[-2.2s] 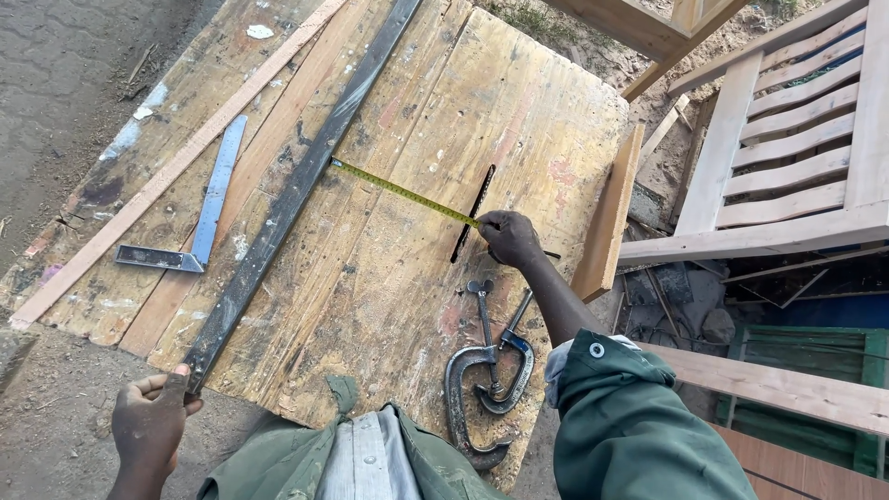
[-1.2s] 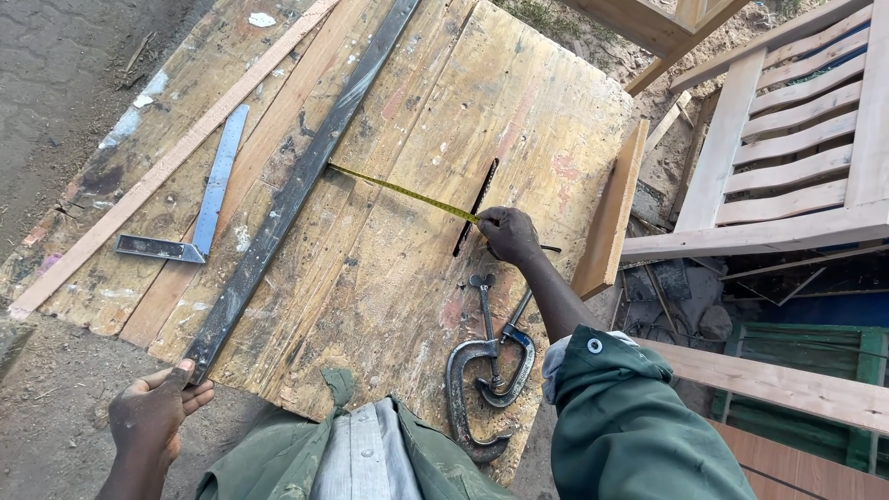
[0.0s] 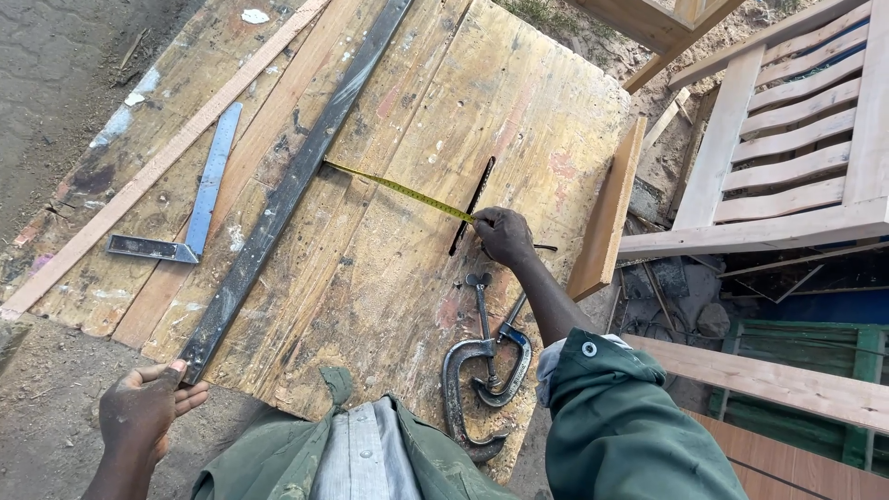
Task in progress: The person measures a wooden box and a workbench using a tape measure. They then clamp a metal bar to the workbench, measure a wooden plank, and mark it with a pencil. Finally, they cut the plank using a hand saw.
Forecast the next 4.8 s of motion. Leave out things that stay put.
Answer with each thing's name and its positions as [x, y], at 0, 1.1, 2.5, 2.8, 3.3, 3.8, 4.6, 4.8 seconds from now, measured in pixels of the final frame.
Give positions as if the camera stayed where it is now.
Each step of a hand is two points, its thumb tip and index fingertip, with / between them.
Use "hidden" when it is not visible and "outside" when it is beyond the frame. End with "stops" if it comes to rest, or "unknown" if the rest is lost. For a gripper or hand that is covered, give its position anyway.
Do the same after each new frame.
orange tape measure with yellow blade: [479, 226] [517, 186] [513, 179] [513, 181] [512, 182] [511, 182] [512, 183] [519, 183]
long dark metal bar: [307, 161] [316, 144] [339, 112] [341, 113] [341, 113] [340, 111] [340, 112] [333, 122]
left hand: [185, 364]/[177, 369] [203, 314]/[186, 328] [343, 143]/[316, 127] [341, 145]/[316, 127] [340, 146]/[315, 127] [340, 146]/[315, 128] [340, 145]/[317, 126] [330, 155]/[309, 131]
right hand: [477, 221]/[473, 226] [512, 180]/[507, 181] [500, 163]/[500, 162] [498, 164]/[498, 163] [497, 163]/[496, 162] [498, 163]/[497, 162] stops

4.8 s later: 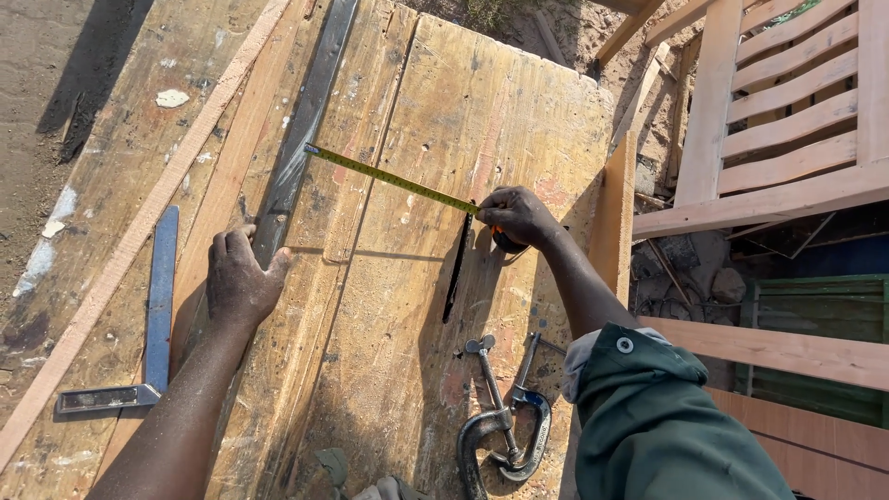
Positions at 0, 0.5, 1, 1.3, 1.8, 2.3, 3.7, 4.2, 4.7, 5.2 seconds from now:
orange tape measure with yellow blade: [501, 236] [480, 293] [472, 293] stops
long dark metal bar: [276, 215] [276, 217] [269, 229] [268, 230] [265, 233] [266, 235] [267, 231] [267, 234] [268, 232] [260, 242]
left hand: [280, 253]/[250, 231] [213, 444]/[189, 426] [194, 489]/[167, 471] outside outside outside outside outside outside outside
right hand: [481, 217]/[479, 217] [467, 283]/[464, 287] [465, 286]/[460, 291] stops

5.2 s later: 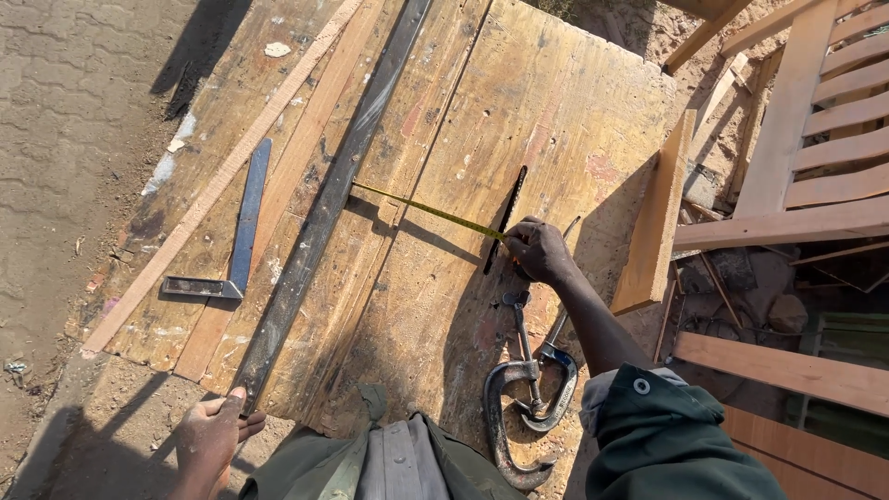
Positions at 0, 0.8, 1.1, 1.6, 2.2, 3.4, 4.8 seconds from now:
orange tape measure with yellow blade: [514, 253] [442, 357] stops
long dark metal bar: [344, 167] [335, 208] [330, 219] [330, 213] [304, 208] stops
large dark C-clamp with wing screw: [504, 385] [513, 409] [511, 400] [498, 401] outside [223, 415] [201, 439]
left hand: [239, 388]/[233, 400] [243, 408]/[235, 416] [248, 408]/[232, 419] [226, 422]/[225, 422] [294, 472]/[307, 444] [259, 424]/[264, 404] [213, 429]/[232, 419]
right hand: [510, 237]/[507, 244] [510, 358]/[518, 367] [515, 370]/[547, 375] [515, 379]/[528, 382] [252, 494]/outside [97, 460]/[123, 423] [60, 471]/[112, 384]

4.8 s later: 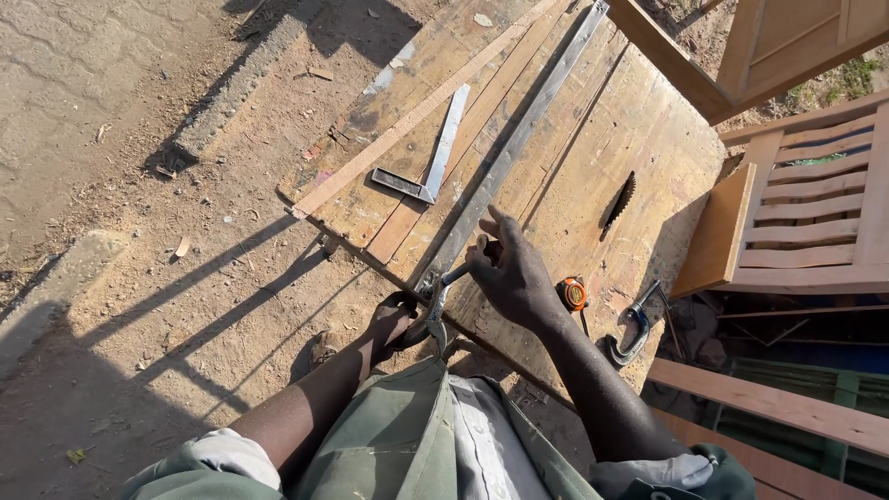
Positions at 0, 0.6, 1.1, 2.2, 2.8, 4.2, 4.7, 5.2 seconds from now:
right hand: [475, 255]/[492, 208] [470, 248]/[471, 229] [463, 253]/[483, 230] [478, 253]/[454, 261] [468, 271]/[454, 269] [463, 270]/[472, 248] [474, 235]/[468, 235] [480, 232]/[473, 234]

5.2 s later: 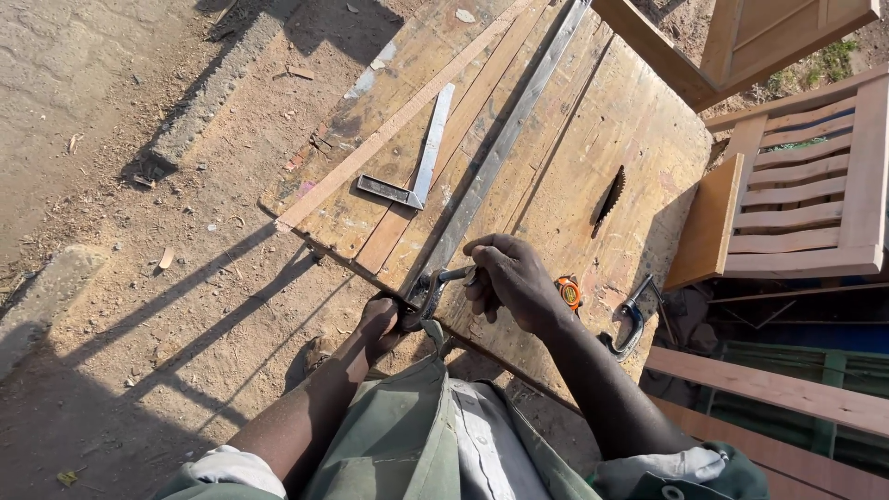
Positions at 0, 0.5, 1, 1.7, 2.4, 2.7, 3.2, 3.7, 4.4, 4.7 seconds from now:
large dark C-clamp with wing screw: [432, 293] [431, 293] [431, 296] [427, 298] [429, 303] [448, 298] [443, 292] [453, 290] [460, 291] [452, 292]
left hand: [405, 305]/[406, 299] [398, 303]/[404, 294] [403, 308]/[405, 299] [399, 302]/[401, 294] [399, 308]/[398, 325] [464, 303]/[449, 260] [456, 295]/[443, 274] [455, 287]/[448, 264] [486, 291]/[462, 289] [445, 268]/[436, 252]
right hand: [473, 250]/[465, 250] [457, 275]/[476, 245] [459, 290]/[466, 263] [463, 274]/[461, 263] [466, 279]/[460, 278] [471, 332]/[482, 306] [471, 294]/[458, 267] [474, 318]/[461, 287] [639, 286]/[643, 296] [656, 294]/[669, 317]

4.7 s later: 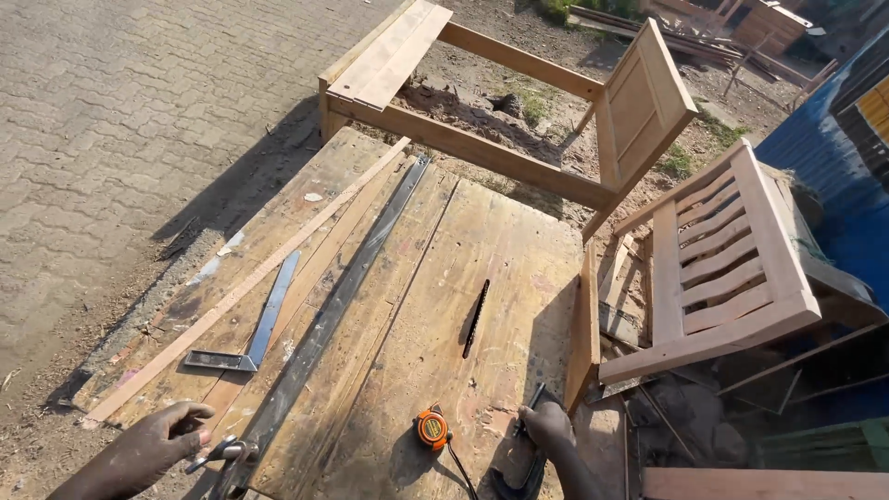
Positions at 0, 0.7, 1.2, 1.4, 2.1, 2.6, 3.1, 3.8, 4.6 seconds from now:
long dark metal bar: [342, 296] [362, 280] hidden hidden hidden hidden hidden hidden hidden
blue C-clamp with rod handle: [531, 444] [508, 193] [449, 143] [430, 151] [414, 148] [423, 148] [424, 154] [426, 148] [421, 146]
left hand: [207, 435]/[215, 418] [413, 192]/[412, 190] [425, 157]/[422, 143] [422, 152]/[418, 139] [424, 157]/[422, 148] [428, 150]/[425, 152] [420, 158]/[420, 154] [429, 159]/[420, 151] [425, 146]/[421, 151]
right hand: [518, 407]/[536, 430] [509, 164]/[509, 178] [449, 128]/[447, 132] [430, 135]/[429, 138] [422, 131]/[409, 131] [436, 125]/[429, 124] [426, 127]/[433, 127] [425, 133]/[425, 125] [409, 120]/[411, 122]

